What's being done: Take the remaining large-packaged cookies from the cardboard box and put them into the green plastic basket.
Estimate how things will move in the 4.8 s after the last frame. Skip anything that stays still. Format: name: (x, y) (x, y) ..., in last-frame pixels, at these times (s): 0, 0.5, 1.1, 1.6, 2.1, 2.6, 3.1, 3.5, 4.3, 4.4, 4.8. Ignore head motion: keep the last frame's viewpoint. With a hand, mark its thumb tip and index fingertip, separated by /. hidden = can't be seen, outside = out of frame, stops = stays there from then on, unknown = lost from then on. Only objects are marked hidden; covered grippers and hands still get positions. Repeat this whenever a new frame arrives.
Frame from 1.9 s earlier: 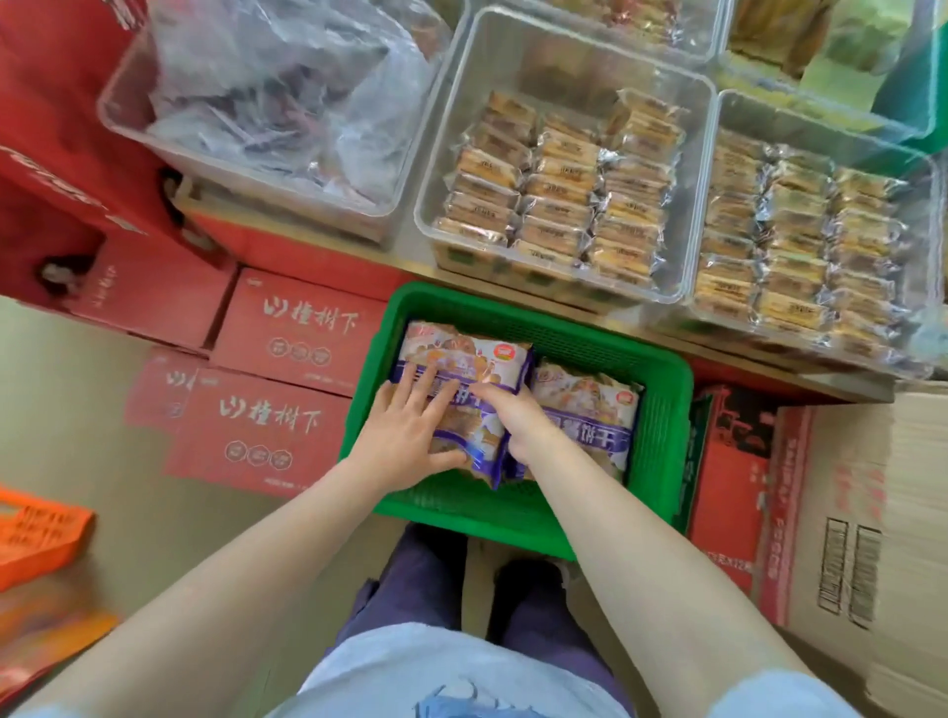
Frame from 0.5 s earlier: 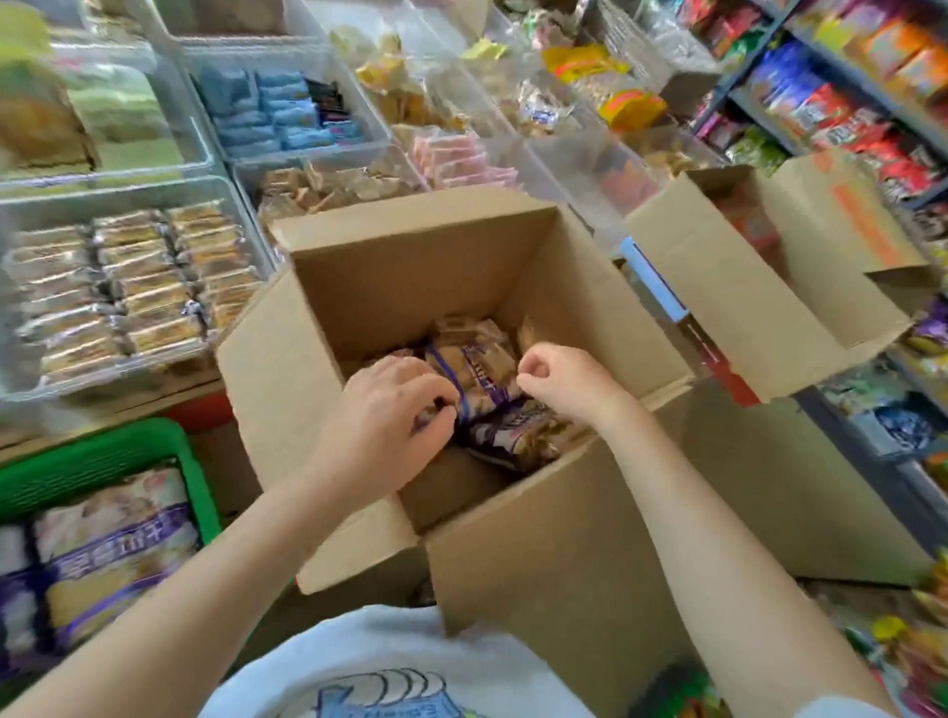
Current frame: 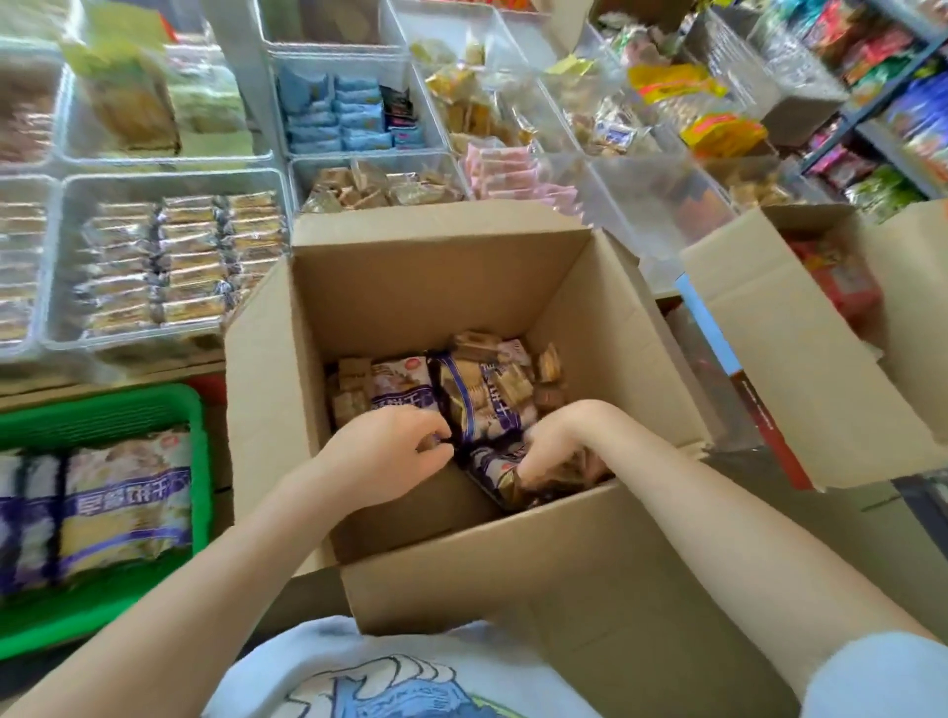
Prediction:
small brown wrapped biscuit pack: hidden (346, 293) outside outside outside outside stops
small brown wrapped biscuit pack: hidden hidden hidden hidden hidden hidden hidden (465, 339) (431, 297) (382, 266) outside
large open cardboard box: (459, 415) (459, 415) (459, 415) (459, 415) (459, 415) (459, 415) (459, 415) (490, 423) (483, 406) (462, 384) (462, 384)
left hand: (454, 438)/(456, 424) (310, 310)/(312, 288) outside outside outside outside (232, 319)/(266, 309) (378, 334)/(381, 318) (370, 306)/(385, 292) (341, 291)/(356, 280) outside
right hand: (519, 474)/(531, 460) (359, 262)/(323, 282) outside outside outside outside (360, 275)/(338, 278) (480, 320)/(485, 324) (443, 285)/(437, 287) (404, 263)/(383, 243) outside

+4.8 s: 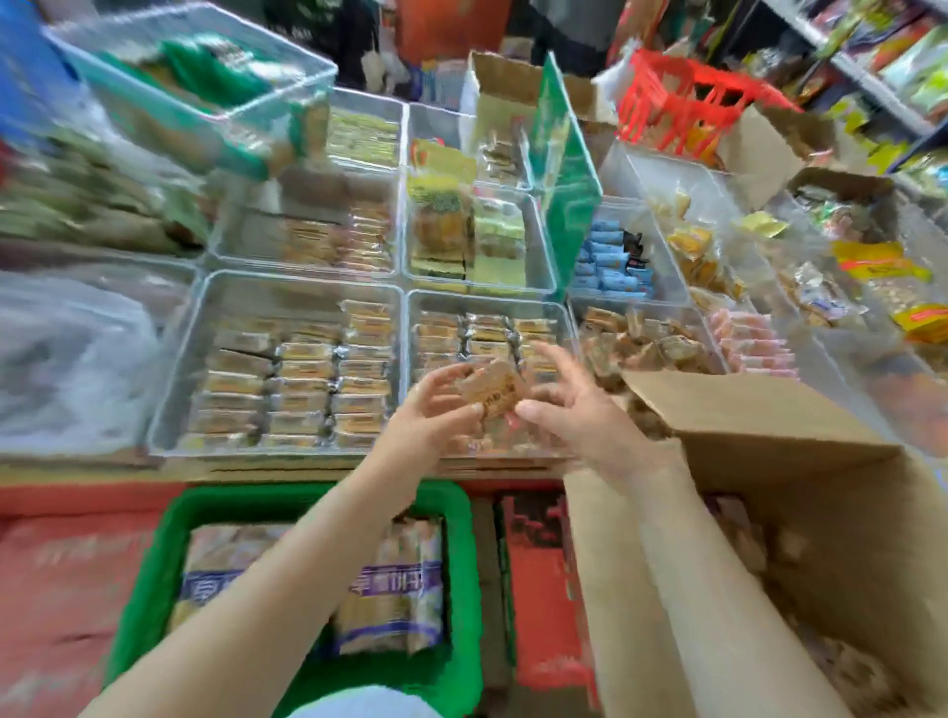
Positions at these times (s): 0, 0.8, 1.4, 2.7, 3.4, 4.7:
small brown wrapped biscuit pack: (493, 391) (306, 334) stops
small brown wrapped biscuit pack: hidden hidden hidden hidden (790, 480) (298, 319)
large open cardboard box: (770, 555) (770, 555) (770, 555) (853, 597) (882, 627) (882, 627)
left hand: (484, 411)/(475, 375) (248, 401)/(246, 390) (248, 401)/(246, 374) (756, 519)/(726, 529) (811, 536)/(761, 418) (259, 401)/(237, 376)
right hand: (512, 405)/(522, 343) (318, 331)/(307, 317) (330, 369)/(304, 335) (729, 535)/(739, 518) (808, 459)/(745, 460) (320, 311)/(299, 307)

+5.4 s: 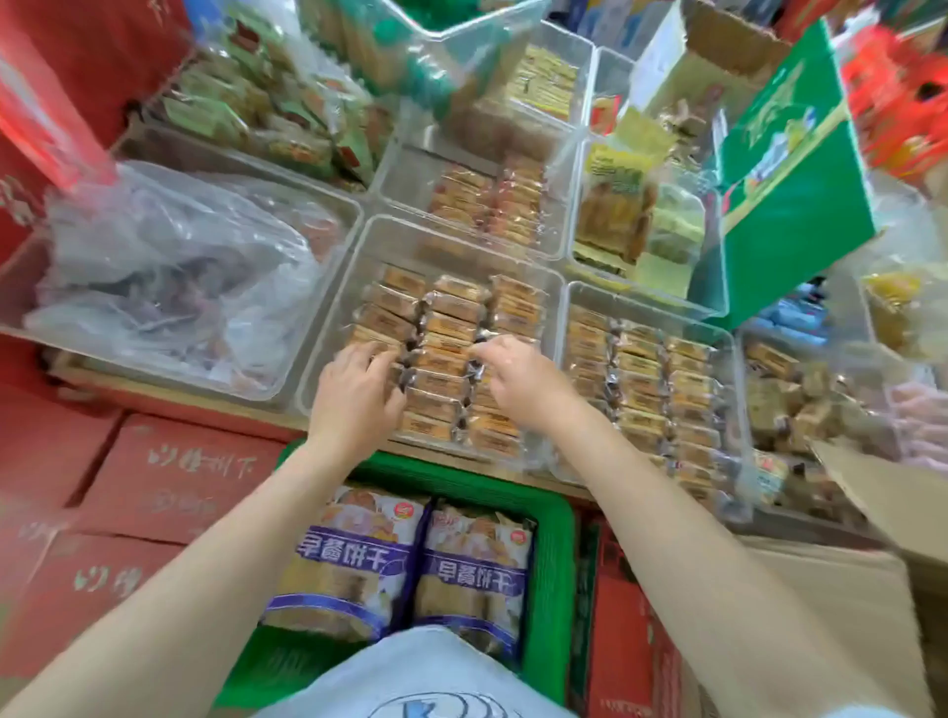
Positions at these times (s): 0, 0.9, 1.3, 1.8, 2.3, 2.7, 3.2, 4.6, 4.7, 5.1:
small brown wrapped biscuit pack: hidden hidden (720, 604) (918, 623) (679, 532) (479, 382) (468, 257) (464, 279) stops
large open cardboard box: (852, 592) outside outside outside (880, 655) stops
left hand: (396, 390)/(390, 354) (891, 716)/(937, 641) (880, 708)/(920, 637) outside (699, 519)/(687, 540) (468, 351)/(474, 367) (427, 317)/(418, 285) (504, 398)/(507, 393) (561, 445)/(566, 443) outside/(931, 682)
right hand: (499, 370)/(472, 343) (939, 651)/(903, 636) (735, 633)/(712, 596) outside/(926, 585) (744, 489)/(690, 512) (492, 374)/(483, 375) (479, 267)/(482, 241) (541, 375)/(522, 373) (611, 413)/(590, 409) outside

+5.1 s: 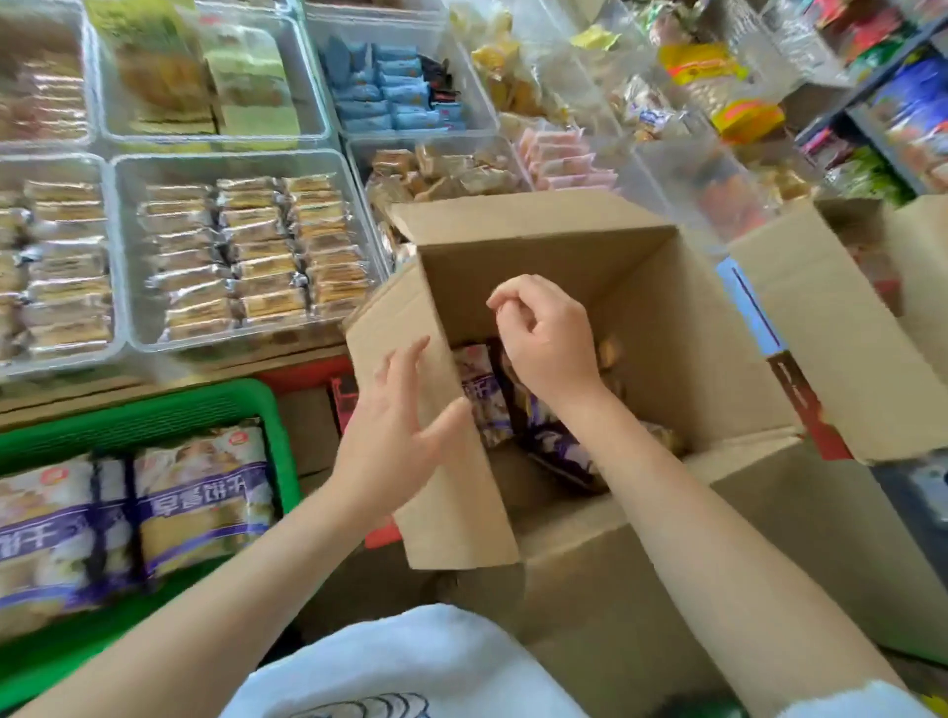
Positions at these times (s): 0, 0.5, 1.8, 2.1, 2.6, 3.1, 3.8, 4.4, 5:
large purple and white cookie bag: (575, 452) (591, 462) (553, 243) (385, 291) outside (14, 489) (37, 457) (119, 504) (192, 481)
left hand: (462, 395)/(428, 328) (500, 409)/(446, 321) (537, 291)/(473, 268) (343, 319)/(329, 282) outside/(13, 408) outside outside (71, 537)/(83, 530) (138, 512)/(113, 506)
right hand: (512, 300)/(494, 305) (572, 474)/(580, 440) (694, 267)/(619, 257) (474, 327)/(429, 300) outside/(25, 432) (17, 420)/(81, 429) (16, 478)/outside (127, 527)/(163, 506) (223, 503)/(255, 478)

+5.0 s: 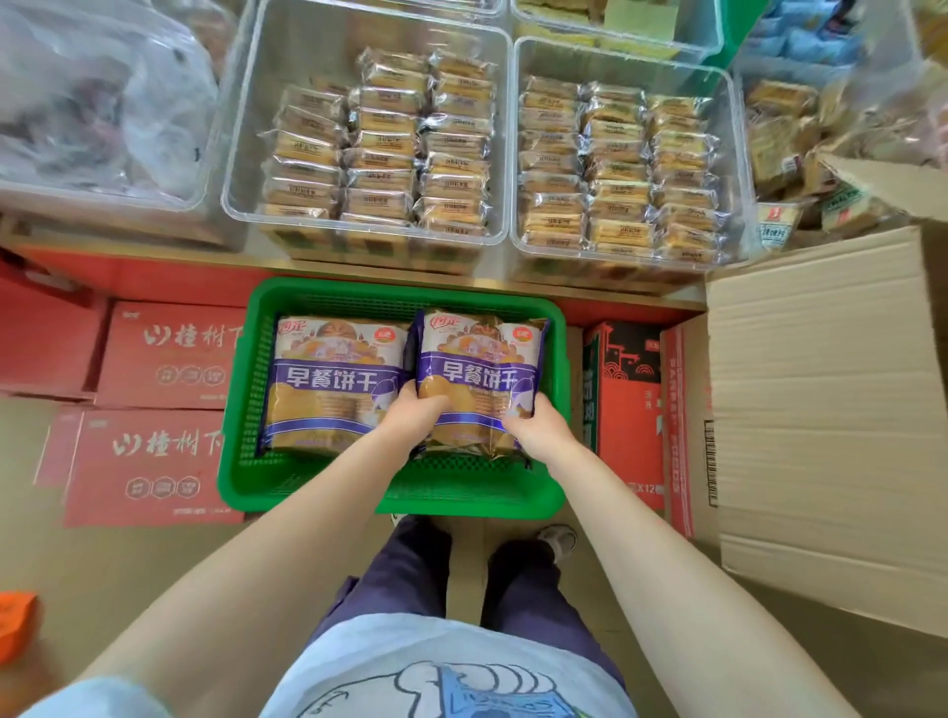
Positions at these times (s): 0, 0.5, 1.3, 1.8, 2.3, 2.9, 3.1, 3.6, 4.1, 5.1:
small brown wrapped biscuit pack: hidden hidden hidden (931, 390) outside (498, 95) (398, 32) (305, 71) (307, 81) hidden
left hand: (449, 394)/(416, 377) (518, 361)/(514, 352) outside outside outside (364, 84)/(400, 142) (272, 120)/(259, 106) (290, 122)/(259, 73) (291, 131)/(266, 84) outside
right hand: (503, 412)/(521, 397) (616, 342)/(594, 338) outside outside/(935, 374) outside (536, 41)/(503, 91) (414, 9)/(410, 48) (303, 45)/(318, 45) (309, 67)/(321, 71) outside

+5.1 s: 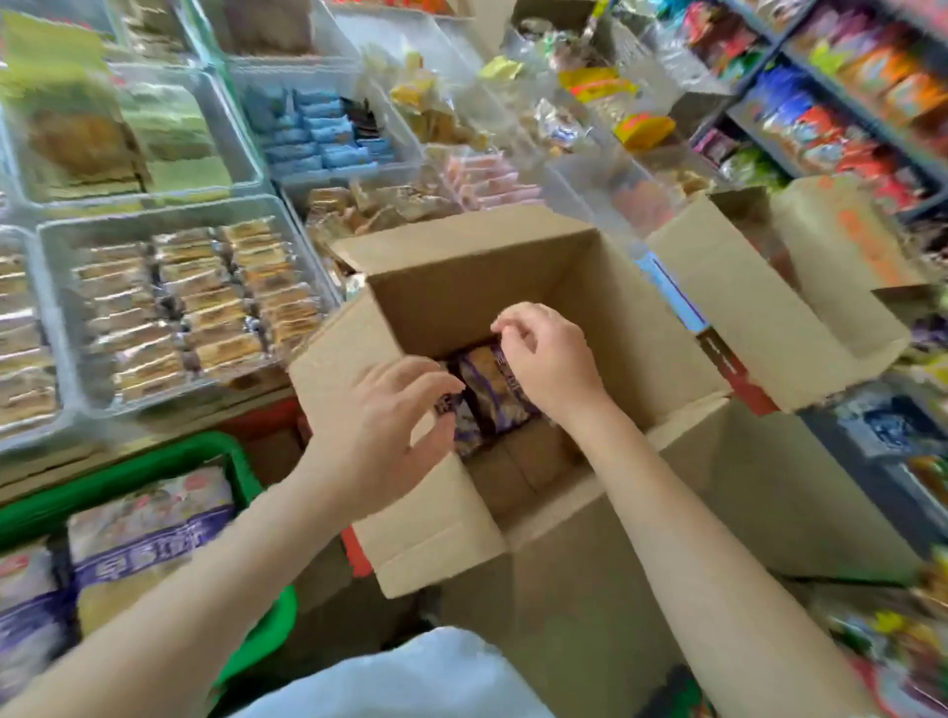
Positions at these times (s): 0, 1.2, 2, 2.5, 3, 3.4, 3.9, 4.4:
small brown wrapped biscuit pack: hidden (534, 458) (91, 357) outside outside outside outside hidden
large open cardboard box: (511, 392) (510, 395) (543, 351) (543, 351) (543, 351) (543, 351) (543, 351) (521, 405)
left hand: (449, 411)/(456, 390) (493, 378)/(490, 374) (103, 370)/(117, 339) outside outside outside (114, 362)/(131, 359) (453, 378)/(413, 305)
right hand: (512, 329)/(495, 331) (525, 461)/(528, 472) (133, 347)/(121, 294) outside outside outside (204, 222)/(201, 237) (488, 347)/(483, 369)

